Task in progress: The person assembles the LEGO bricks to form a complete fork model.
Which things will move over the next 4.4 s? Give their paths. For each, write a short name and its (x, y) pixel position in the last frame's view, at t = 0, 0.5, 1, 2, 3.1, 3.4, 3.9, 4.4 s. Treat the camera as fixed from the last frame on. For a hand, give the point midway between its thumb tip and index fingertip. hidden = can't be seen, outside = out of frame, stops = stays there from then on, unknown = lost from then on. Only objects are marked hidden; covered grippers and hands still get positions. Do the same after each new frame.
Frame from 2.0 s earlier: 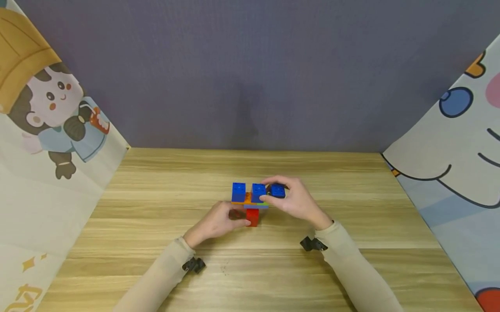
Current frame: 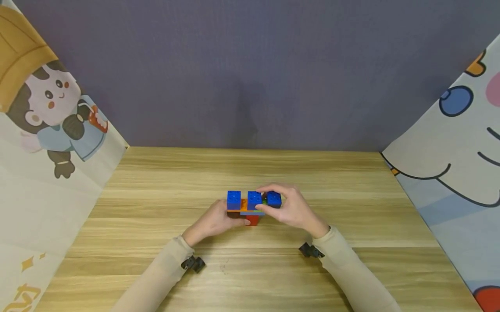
multicolored LEGO fork model: (253, 210) (254, 210) (254, 210) (253, 210) (253, 198) (253, 199) (254, 198) (253, 203)
left hand: (252, 215) (252, 215) (247, 211) (241, 200) (241, 189) (241, 189) (239, 187) (233, 193)

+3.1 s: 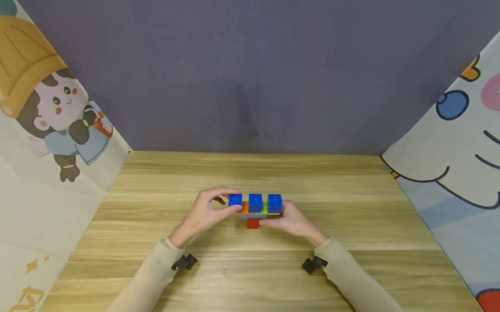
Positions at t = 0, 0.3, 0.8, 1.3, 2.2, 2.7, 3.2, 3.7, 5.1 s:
multicolored LEGO fork model: (255, 213) (254, 213) (256, 213) (254, 218) (255, 200) (252, 200) (252, 198) (255, 196) (254, 204)
left hand: (243, 203) (242, 203) (240, 201) (234, 207) (233, 184) (232, 181) (234, 179) (237, 180) (238, 189)

